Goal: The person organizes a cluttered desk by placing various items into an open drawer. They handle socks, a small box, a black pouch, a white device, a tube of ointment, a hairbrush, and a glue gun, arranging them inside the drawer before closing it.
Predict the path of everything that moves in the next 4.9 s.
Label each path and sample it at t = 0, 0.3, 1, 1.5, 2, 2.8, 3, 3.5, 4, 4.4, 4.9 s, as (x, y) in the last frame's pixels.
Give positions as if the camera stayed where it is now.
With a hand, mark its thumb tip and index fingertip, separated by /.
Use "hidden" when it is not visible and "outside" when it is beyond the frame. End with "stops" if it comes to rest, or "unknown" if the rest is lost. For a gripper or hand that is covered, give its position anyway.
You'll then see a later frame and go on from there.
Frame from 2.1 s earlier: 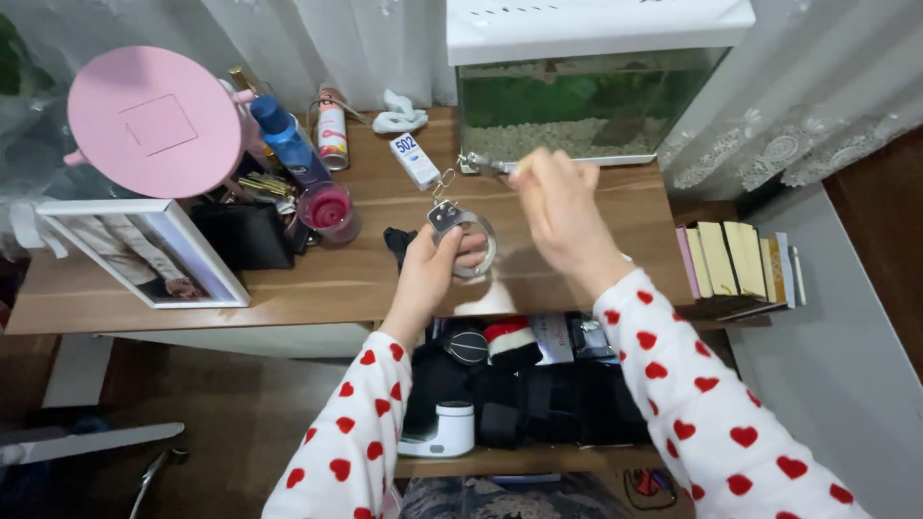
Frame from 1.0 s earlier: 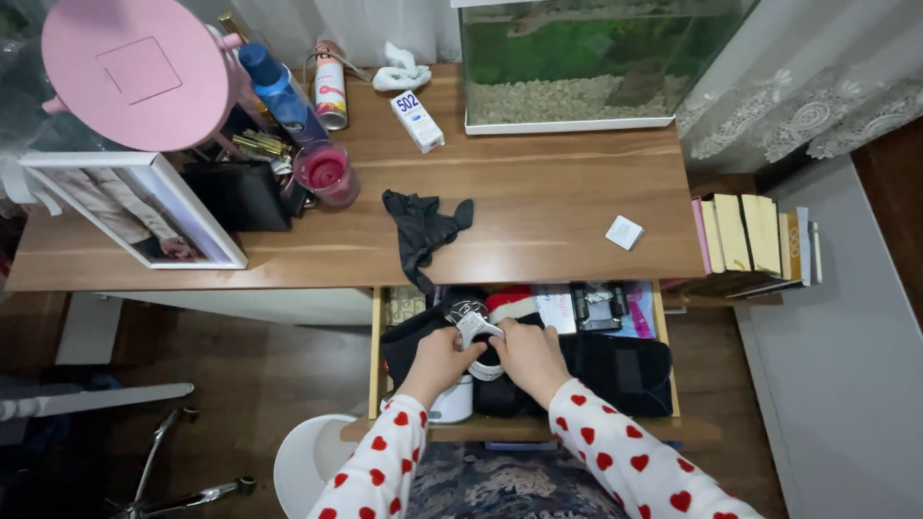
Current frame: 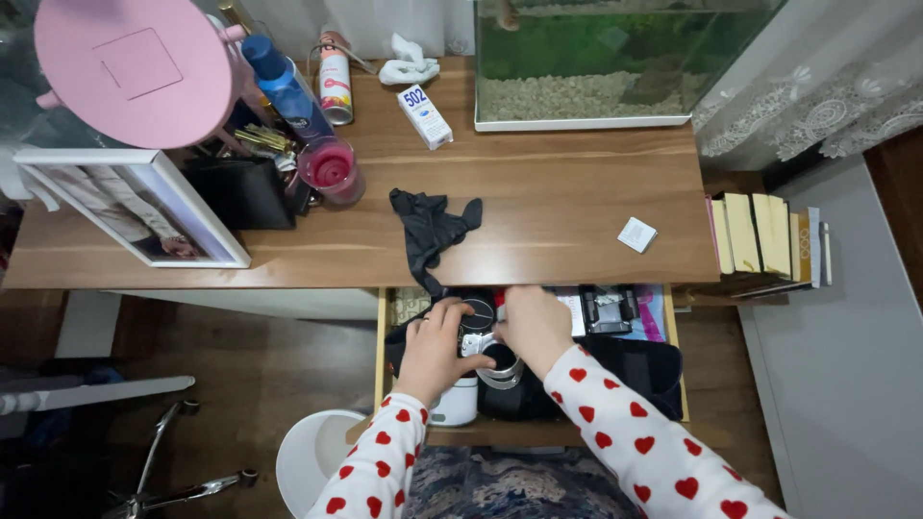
black glove: (430, 229) (427, 229) (597, 297) hidden hidden hidden hidden hidden (578, 311) stops
white 502 glue box: (424, 115) (424, 115) (424, 115) (424, 115) (418, 110) (404, 174) (404, 171) (428, 251) (452, 332) (512, 384) (533, 397)
crumpled white cloth: (408, 63) (408, 63) (408, 63) (408, 63) (408, 63) (393, 65) (401, 106) (474, 217) (521, 421) (536, 441) (594, 462)
left hand: (493, 368)/(472, 316) (467, 333)/(452, 314) (517, 331)/(522, 309) (503, 299)/(497, 282) (433, 229)/(418, 203) (442, 192)/(416, 165) (421, 184)/(411, 167) (444, 262)/(430, 227) (454, 349)/(456, 314) (514, 404)/(522, 366) (553, 424)/(549, 373)
right hand: (497, 336)/(516, 313) (448, 265)/(428, 236) (569, 341)/(577, 320) (555, 309)/(560, 306) (426, 158)/(433, 142) (409, 107)/(406, 73) (421, 136)/(423, 137) (484, 250)/(488, 234) (539, 412)/(536, 413) (542, 424)/(567, 420) (578, 394)/(589, 392)

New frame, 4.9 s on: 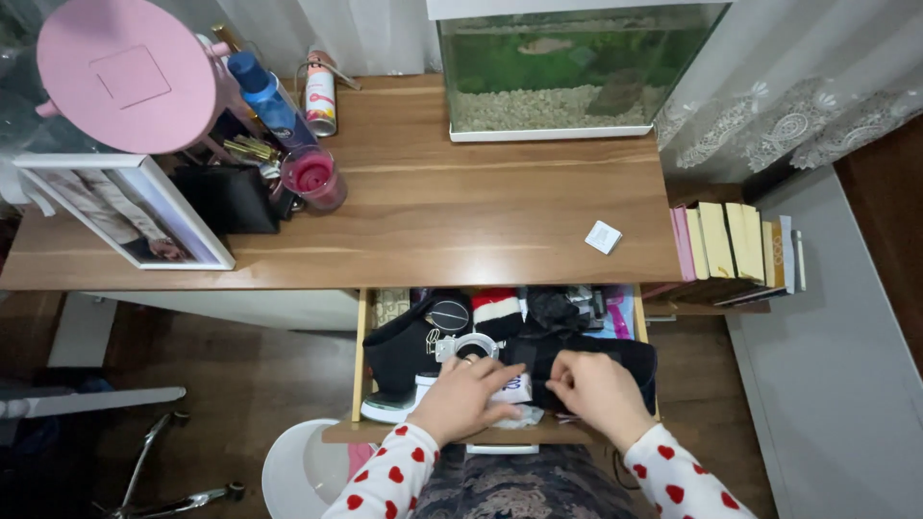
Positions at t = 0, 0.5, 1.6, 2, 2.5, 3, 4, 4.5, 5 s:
white 502 glue box: (506, 388) (511, 390) (495, 389) (498, 391) (488, 356) (498, 377) (513, 391) (510, 395) (483, 293)
small white square packet: (603, 236) (603, 236) (603, 236) (596, 245) (508, 413) (517, 408) hidden hidden hidden
left hand: (523, 413)/(523, 366) (511, 408)/(531, 372) (502, 422)/(504, 371) (506, 414)/(502, 375) (493, 369)/(490, 349) (491, 385)/(503, 362) (505, 400)/(502, 375) (497, 395)/(499, 340) (473, 444)/(502, 368)
right hand: (550, 386)/(561, 383) (510, 409)/(529, 388) (592, 263)/(617, 246) (589, 259)/(605, 238) (501, 432)/(505, 414) (515, 409)/(513, 397) (575, 425)/(579, 418) (538, 369)/(608, 321) (524, 356)/(594, 314)

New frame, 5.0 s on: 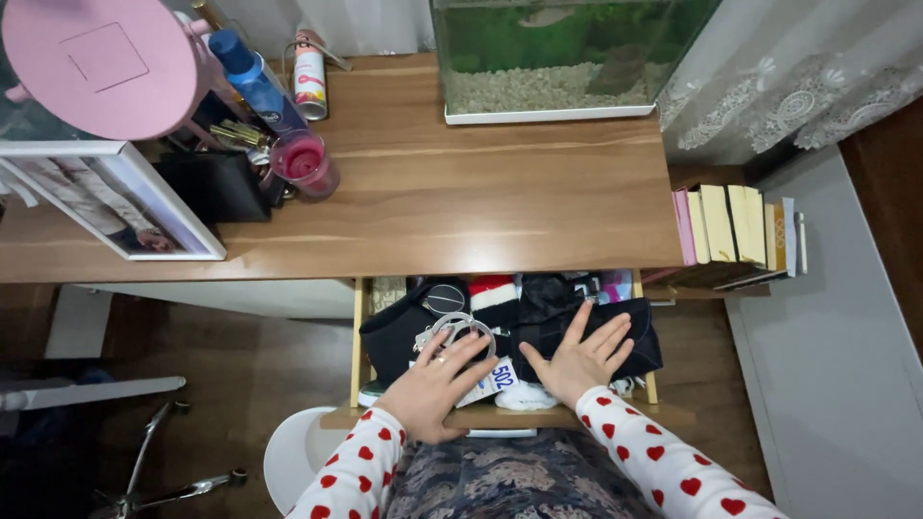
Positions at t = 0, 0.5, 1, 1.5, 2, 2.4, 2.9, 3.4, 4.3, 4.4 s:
wooden drawer with metal handle: (503, 347) (500, 310) (497, 295) (496, 277) (494, 276) (490, 279) (487, 278) (490, 277) (502, 309) (501, 326)
left hand: (469, 435)/(498, 359) (465, 370)/(466, 278) (460, 331)/(468, 255) (449, 293)/(463, 232) (434, 270)/(460, 218) (435, 262)/(464, 221) (432, 256)/(460, 220) (428, 293)/(443, 240) (467, 372)/(465, 328) (465, 390)/(465, 354)
right hand: (520, 345)/(592, 303) (516, 303)/(571, 276) (547, 330)/(578, 283) (551, 294)/(551, 211) (560, 279)/(549, 212) (568, 272)/(550, 215) (575, 292)/(549, 229) (553, 308)/(536, 250) (509, 366)/(504, 351) (517, 374)/(522, 342)

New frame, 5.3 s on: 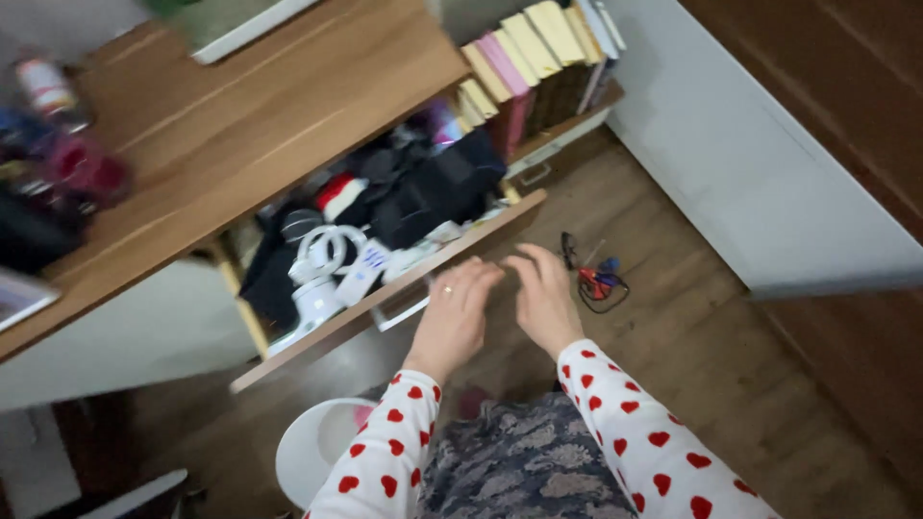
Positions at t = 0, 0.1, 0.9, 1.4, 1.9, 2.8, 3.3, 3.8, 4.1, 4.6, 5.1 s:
black-framed eyeglasses: (570, 251) (570, 251) (570, 251) (570, 251) (559, 254) (728, 75) outside (323, 197) (313, 242) (333, 203) (366, 184)
left hand: (474, 308)/(501, 269) (518, 305)/(547, 272) (592, 274)/(589, 257) (550, 271)/(550, 265) (554, 262)/(548, 258) (709, 97)/(704, 95) outside (290, 226)/(293, 223) (283, 263)/(289, 262) (290, 207)/(294, 208) (339, 191)/(331, 170)
right hand: (525, 288)/(507, 260) (580, 291)/(568, 260) (626, 294)/(622, 283) (564, 270)/(568, 261) (559, 269)/(562, 262) (727, 73)/(709, 98) outside (358, 167)/(368, 156) (358, 215)/(359, 199) (379, 196)/(386, 187) (403, 194)/(412, 197)

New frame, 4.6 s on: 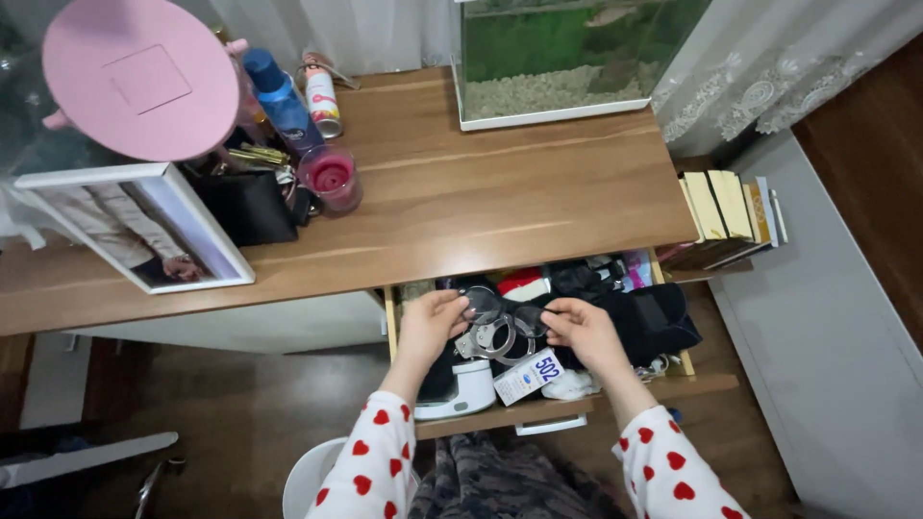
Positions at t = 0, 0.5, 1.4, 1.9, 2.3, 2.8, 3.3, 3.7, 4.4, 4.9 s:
black-framed eyeglasses: (505, 310) (551, 301) (573, 302) hidden hidden hidden hidden hidden hidden hidden
blue bottle: (666, 417) (666, 417) (666, 417) (666, 417) (666, 417) (666, 417) (666, 417) (663, 420) (635, 400) (631, 402)
red and purple toy water gun: (646, 432) (646, 432) (646, 432) (646, 432) (646, 432) (646, 432) (646, 432) (646, 432) (642, 434) (674, 419)
left hand: (466, 299)/(458, 293) (519, 305)/(514, 279) (546, 331)/(536, 272) (648, 359)/(638, 320) (820, 514)/(808, 476) (706, 480)/(694, 452) (637, 420)/(638, 401) (662, 440)/(659, 409) (646, 412)/(626, 389) (646, 405)/(624, 395)
right hand: (544, 318)/(547, 308) (569, 327)/(571, 330) (565, 342)/(571, 333) (653, 376)/(653, 369) (779, 514)/(776, 508) (709, 486)/(709, 478) (666, 419)/(683, 408) (659, 417)/(668, 408) (634, 438)/(647, 429) (670, 409)/(667, 409)

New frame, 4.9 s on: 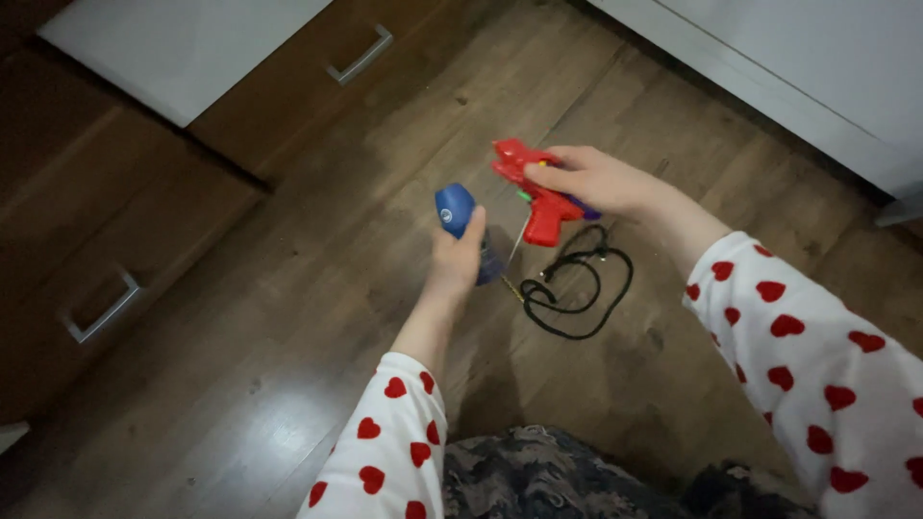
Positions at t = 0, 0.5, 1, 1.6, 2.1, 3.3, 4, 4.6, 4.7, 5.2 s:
blue bottle: (466, 231) (481, 238) (457, 226) (450, 226) (444, 222) (389, 219) (384, 240) (386, 251) (388, 255) (395, 275)
red and purple toy water gun: (541, 187) (493, 212) (474, 208) (466, 206) (462, 204) (418, 206) (404, 221) (406, 232) (409, 237) (418, 257)
black cord: (575, 287) (575, 287) (574, 295) (579, 308) (555, 297) (588, 285) (594, 283) (598, 296) (600, 295) (598, 288)
yellow and black pencil: (512, 290) (512, 290) (512, 290) (512, 290) hidden (518, 223) (507, 245) (512, 258) (520, 250) (514, 249)
thin white stick: (516, 245) (516, 245) (516, 245) (516, 245) (516, 245) (488, 226) (483, 238) (477, 271) (482, 270) (488, 262)
left hand: (486, 210)/(455, 229) (523, 214)/(512, 222) (504, 209)/(480, 218) (494, 208)/(468, 215) (491, 205)/(453, 209) (444, 219)/(417, 215) (425, 218)/(404, 226) (424, 231)/(409, 236) (426, 235)/(412, 240) (432, 257)/(417, 265)
right hand: (522, 174)/(526, 185) (489, 170)/(477, 174) (531, 301)/(540, 266) (509, 287)/(506, 285) (492, 286)/(501, 286) (542, 264)/(546, 243) (541, 284)/(547, 261) (542, 294)/(542, 267) (547, 294)/(547, 274) (540, 282)/(546, 274)

